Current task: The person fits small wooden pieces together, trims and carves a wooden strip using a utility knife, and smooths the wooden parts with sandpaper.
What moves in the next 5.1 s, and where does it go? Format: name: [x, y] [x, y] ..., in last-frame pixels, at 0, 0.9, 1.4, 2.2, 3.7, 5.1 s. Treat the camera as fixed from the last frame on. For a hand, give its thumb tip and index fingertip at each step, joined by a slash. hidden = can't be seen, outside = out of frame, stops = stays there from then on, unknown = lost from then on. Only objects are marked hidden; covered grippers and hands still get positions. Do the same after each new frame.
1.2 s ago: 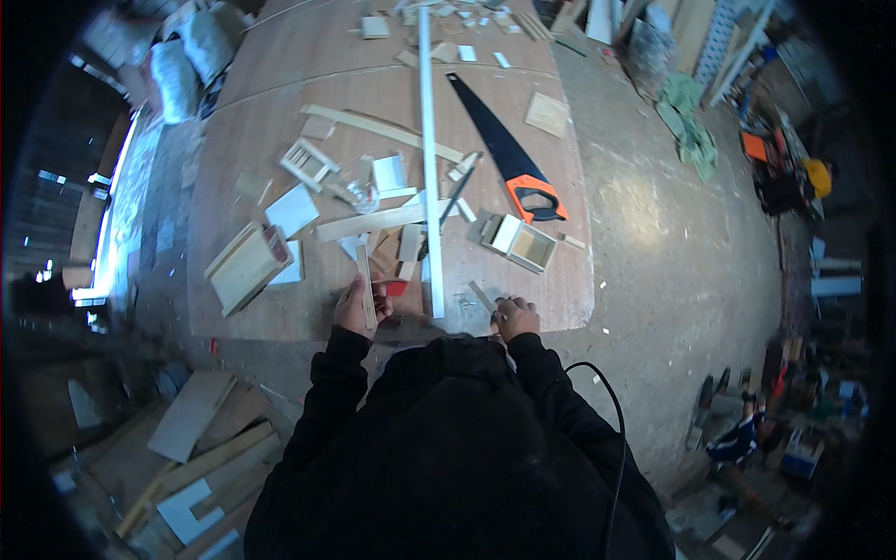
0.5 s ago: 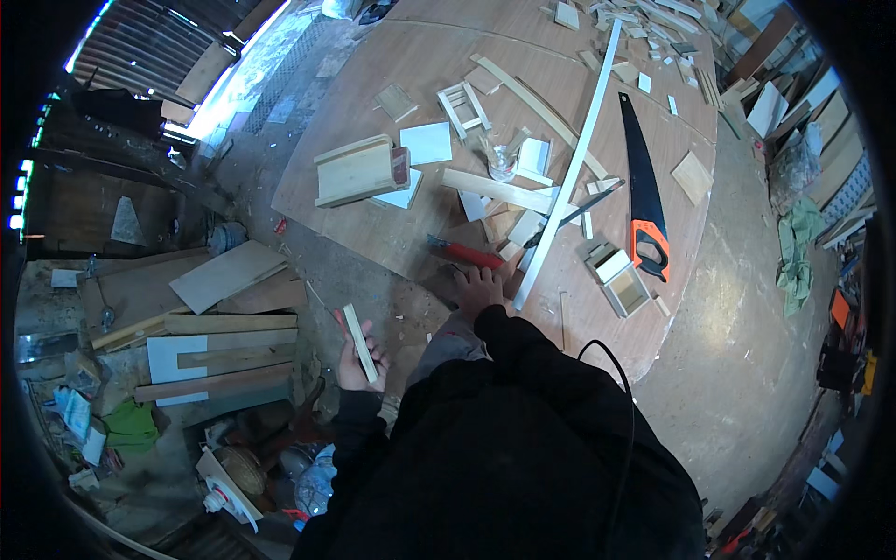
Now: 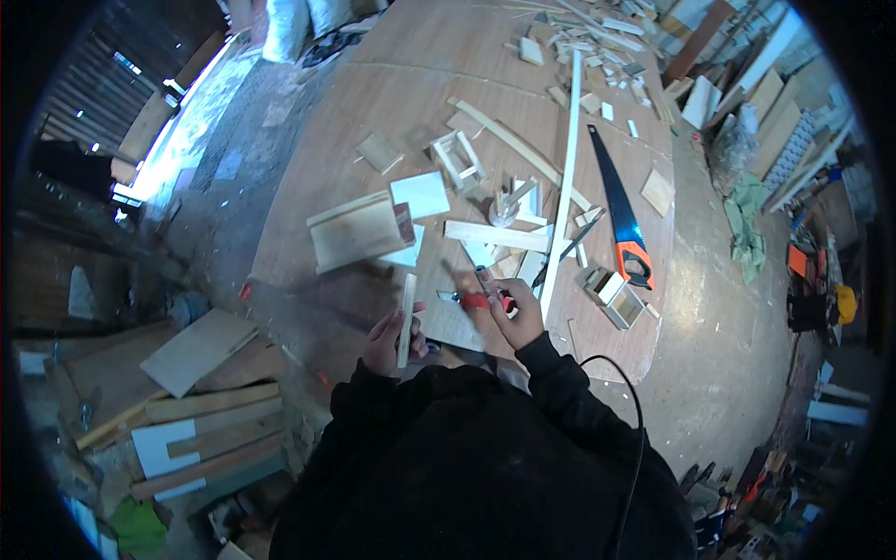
short pale wooden strip: [406, 321] [569, 322] [573, 317] [575, 304] [610, 331] [595, 345]
rolled dark red sandpaper: [487, 283] [586, 324] [599, 312] [628, 291] [628, 337] [711, 350]
left hand: [398, 312]/[420, 306] [545, 337]/[554, 348] [548, 327]/[551, 344] [554, 313]/[556, 330] [577, 345]/[581, 355] [572, 356]/[567, 368]
right hand: [492, 301]/[495, 286] [571, 357]/[582, 325] [578, 344]/[595, 307] [607, 325]/[624, 288] [607, 362]/[629, 330] [669, 367]/[695, 341]

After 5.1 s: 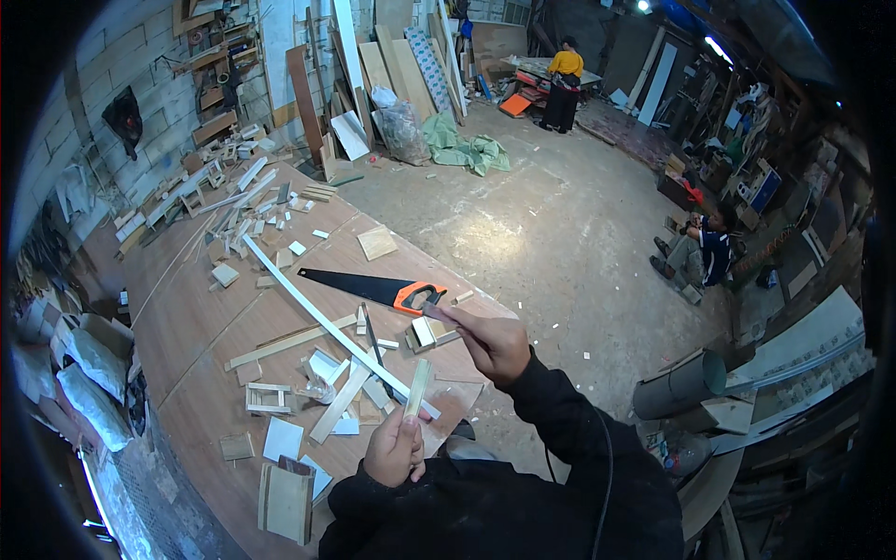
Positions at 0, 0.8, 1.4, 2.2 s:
short pale wooden strip: [416, 393] [410, 384] [414, 396] [412, 419]
rolled dark red sandpaper: [440, 314] [396, 399] [434, 318] [410, 383]
right hand: [459, 339]/[437, 318] [427, 397]/[402, 384] [461, 344]/[443, 319] [418, 401]/[412, 375]

